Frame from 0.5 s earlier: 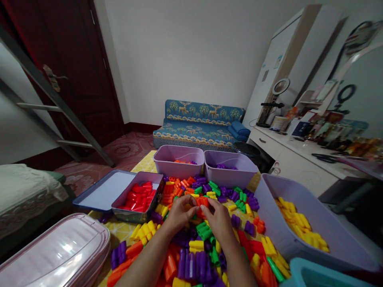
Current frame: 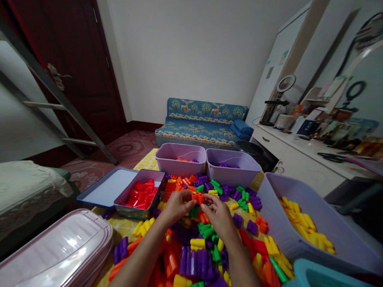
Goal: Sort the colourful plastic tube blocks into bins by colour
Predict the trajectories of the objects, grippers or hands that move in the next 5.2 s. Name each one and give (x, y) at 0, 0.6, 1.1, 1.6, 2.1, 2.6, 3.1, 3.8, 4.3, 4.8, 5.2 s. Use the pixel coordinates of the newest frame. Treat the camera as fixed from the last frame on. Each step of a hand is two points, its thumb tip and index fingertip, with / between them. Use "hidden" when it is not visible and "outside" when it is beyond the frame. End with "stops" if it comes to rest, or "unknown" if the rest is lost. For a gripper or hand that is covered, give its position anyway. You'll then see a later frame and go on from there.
orange tube block: (198, 198) (177, 191) hidden hidden hidden hidden hidden hidden hidden hidden hidden
orange tube block: (204, 217) (204, 217) (204, 217) (197, 213) (200, 203) (187, 166) hidden hidden hidden hidden hidden
green tube block: hidden hidden hidden hidden hidden (196, 203) (196, 203) (201, 200) (211, 194) hidden hidden
left hand: (199, 203)/(195, 204) (185, 195)/(183, 182) (183, 218)/(189, 198) (194, 206)/(192, 209) (196, 210)/(199, 201) (189, 170)/(187, 174) (192, 206)/(189, 191) (199, 203)/(200, 195) (200, 209)/(202, 198) (198, 204)/(198, 196) (200, 210)/(193, 186)
right hand: (203, 205)/(202, 197) (208, 204)/(209, 197) (202, 222)/(206, 200) (200, 216)/(197, 208) (202, 205)/(201, 198) (203, 207)/(201, 202) (212, 204)/(215, 195) (204, 206)/(201, 195) (214, 196)/(213, 193) (278, 207)/(283, 192) (214, 207)/(221, 199)

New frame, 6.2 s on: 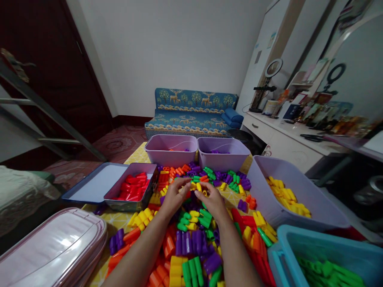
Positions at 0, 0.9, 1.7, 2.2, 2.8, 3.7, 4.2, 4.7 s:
yellow tube block: (198, 187) (192, 197) (192, 197) hidden hidden hidden hidden hidden
green tube block: hidden (190, 181) (192, 181) (193, 181) (363, 218) (352, 217) hidden hidden
left hand: (191, 185)/(193, 180) (190, 186)/(184, 183) (192, 186)/(190, 179) (193, 185)/(193, 177) (333, 210)/(354, 193) (196, 200)/(198, 194) (198, 210)/(196, 191) (182, 238)/(181, 206)
right hand: (197, 191)/(198, 183) (194, 187)/(196, 180) (194, 187)/(192, 182) (195, 186)/(193, 180) (350, 219)/(322, 176) (336, 214)/(318, 196) (220, 214)/(214, 199) (211, 211)/(204, 198)

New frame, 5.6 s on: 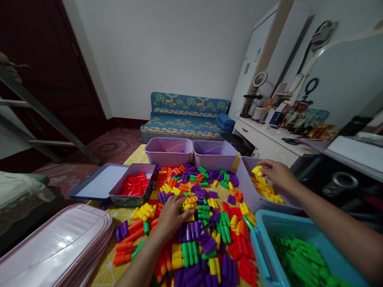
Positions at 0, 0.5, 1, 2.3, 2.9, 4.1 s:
purple tube block: hidden hidden hidden hidden (191, 183) (212, 146)
left hand: (193, 210)/(190, 198) (184, 201)/(181, 186) (193, 192)/(192, 175) (188, 191)/(186, 179) (183, 189)/(183, 176) (185, 188)/(182, 184)
right hand: (261, 168)/(257, 166) (203, 202)/(199, 185) (197, 196)/(194, 182) (205, 189)/(204, 181) (193, 188)/(190, 181) (210, 149)/(208, 148)

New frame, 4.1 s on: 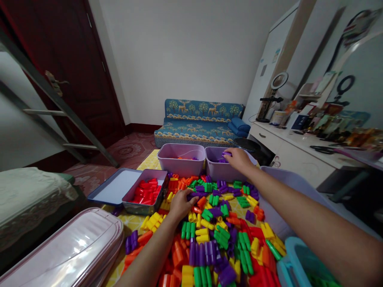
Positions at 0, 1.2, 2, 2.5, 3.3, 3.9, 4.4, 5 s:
orange tube block: hidden hidden (183, 182) (190, 171) hidden hidden hidden hidden
green tube block: hidden hidden hidden hidden hidden (198, 188) (198, 189) (327, 252)
left hand: (197, 199)/(194, 194) (191, 191)/(192, 180) (187, 181)/(186, 182) (188, 170)/(187, 170) (182, 194)/(183, 190) (187, 186)/(186, 186) (188, 191)/(186, 182) (189, 191)/(187, 184)
right hand: (225, 158)/(223, 156) (198, 196)/(199, 185) (198, 196)/(199, 186) (197, 196)/(199, 187) (197, 199)/(197, 183) (196, 189)/(199, 187) (200, 194)/(198, 187) (314, 246)/(307, 241)

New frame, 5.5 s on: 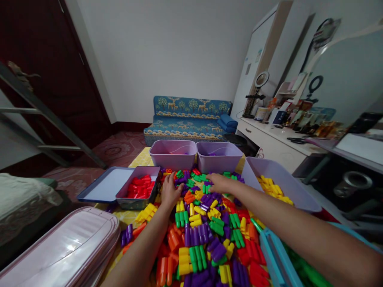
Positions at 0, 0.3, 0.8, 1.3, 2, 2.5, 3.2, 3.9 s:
left hand: (182, 184)/(175, 173) (190, 190)/(189, 176) (188, 188)/(187, 182) (189, 188)/(186, 183) (188, 189)/(187, 183) (185, 190)/(186, 181) (194, 223)/(192, 188) (188, 194)/(188, 178)
right hand: (211, 190)/(207, 181) (206, 192)/(198, 184) (202, 191)/(201, 190) (199, 183)/(202, 181) (194, 175)/(196, 169) (197, 190)/(193, 190) (202, 219)/(191, 188) (192, 195)/(187, 183)

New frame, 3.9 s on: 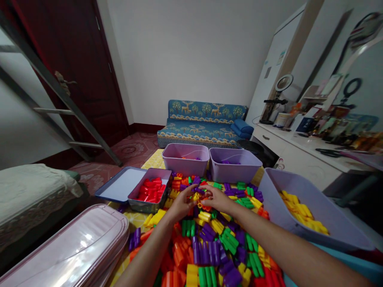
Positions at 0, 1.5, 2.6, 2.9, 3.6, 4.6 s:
orange tube block: (205, 195) (225, 161) (202, 188) (204, 186) (196, 180) hidden
left hand: (199, 203)/(199, 185) (194, 179)/(191, 169) (204, 188)/(199, 188) (206, 186)/(203, 186) (199, 180)/(198, 179) (195, 196)/(198, 186)
right hand: (202, 204)/(198, 190) (229, 164)/(224, 160) (203, 196)/(200, 187) (202, 192)/(204, 188) (213, 212)/(208, 191) (203, 191)/(199, 186)

